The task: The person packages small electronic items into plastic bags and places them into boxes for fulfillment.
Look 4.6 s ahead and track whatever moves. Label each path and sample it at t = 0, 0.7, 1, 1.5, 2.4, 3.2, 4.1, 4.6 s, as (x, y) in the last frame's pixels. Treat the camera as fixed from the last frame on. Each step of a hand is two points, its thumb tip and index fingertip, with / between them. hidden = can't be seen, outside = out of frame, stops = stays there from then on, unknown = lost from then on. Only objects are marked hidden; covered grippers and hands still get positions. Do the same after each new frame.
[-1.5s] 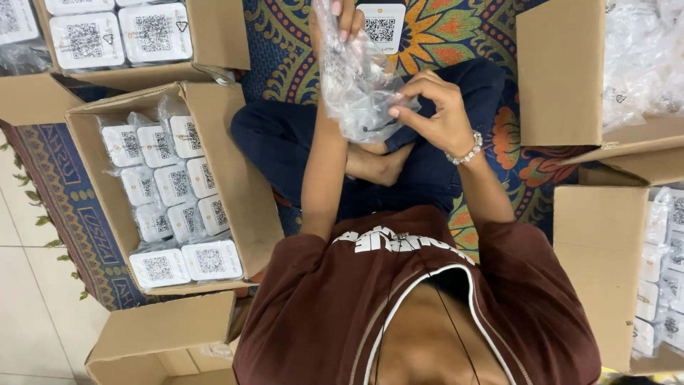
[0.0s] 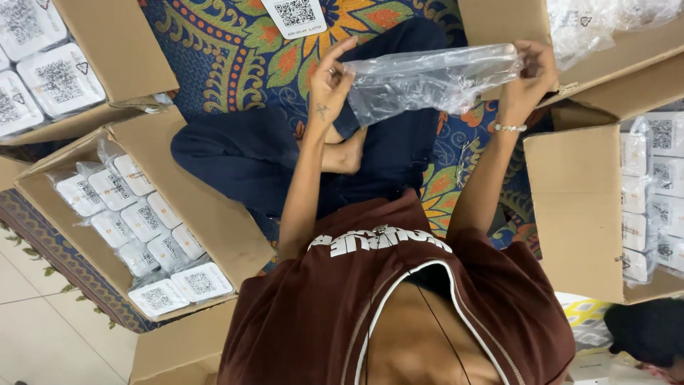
clear plastic bag: (430, 80) (420, 84) (417, 86) (423, 89) (406, 66) (404, 53) (403, 46) (394, 63)
left hand: (353, 72)/(347, 38) (345, 88)/(340, 75) (348, 80)/(349, 76) (354, 79)/(343, 86) (346, 51)/(344, 26) (365, 84)/(353, 75) (350, 69)/(345, 54) (341, 75)/(334, 42)
right hand: (508, 49)/(517, 44) (494, 37)/(500, 40) (489, 49)/(494, 42) (494, 49)/(501, 55) (481, 40)/(488, 42) (424, 57)/(445, 34) (458, 58)/(461, 47) (478, 60)/(471, 64)

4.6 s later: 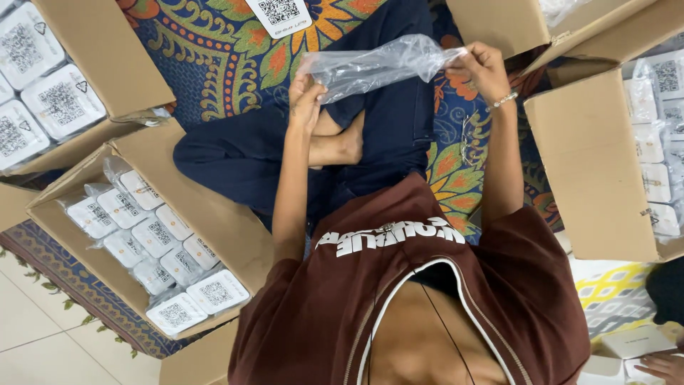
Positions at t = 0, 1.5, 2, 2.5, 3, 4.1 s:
clear plastic bag: (376, 66) (380, 65) (373, 71) (364, 71) (220, 110) (186, 99)
black device with white QR code face: (279, 12) (279, 12) (279, 12) (279, 12) (279, 12) (366, 15)
left hand: (324, 87)/(313, 55) (311, 89)/(315, 38) (311, 108)/(304, 58) (340, 89)/(333, 70) (248, 69)/(228, 50) (234, 46)/(219, 5)
right hand: (463, 49)/(457, 55) (438, 70)/(427, 73) (442, 52)/(437, 53) (398, 46)/(394, 58) (276, 57)/(251, 66) outside

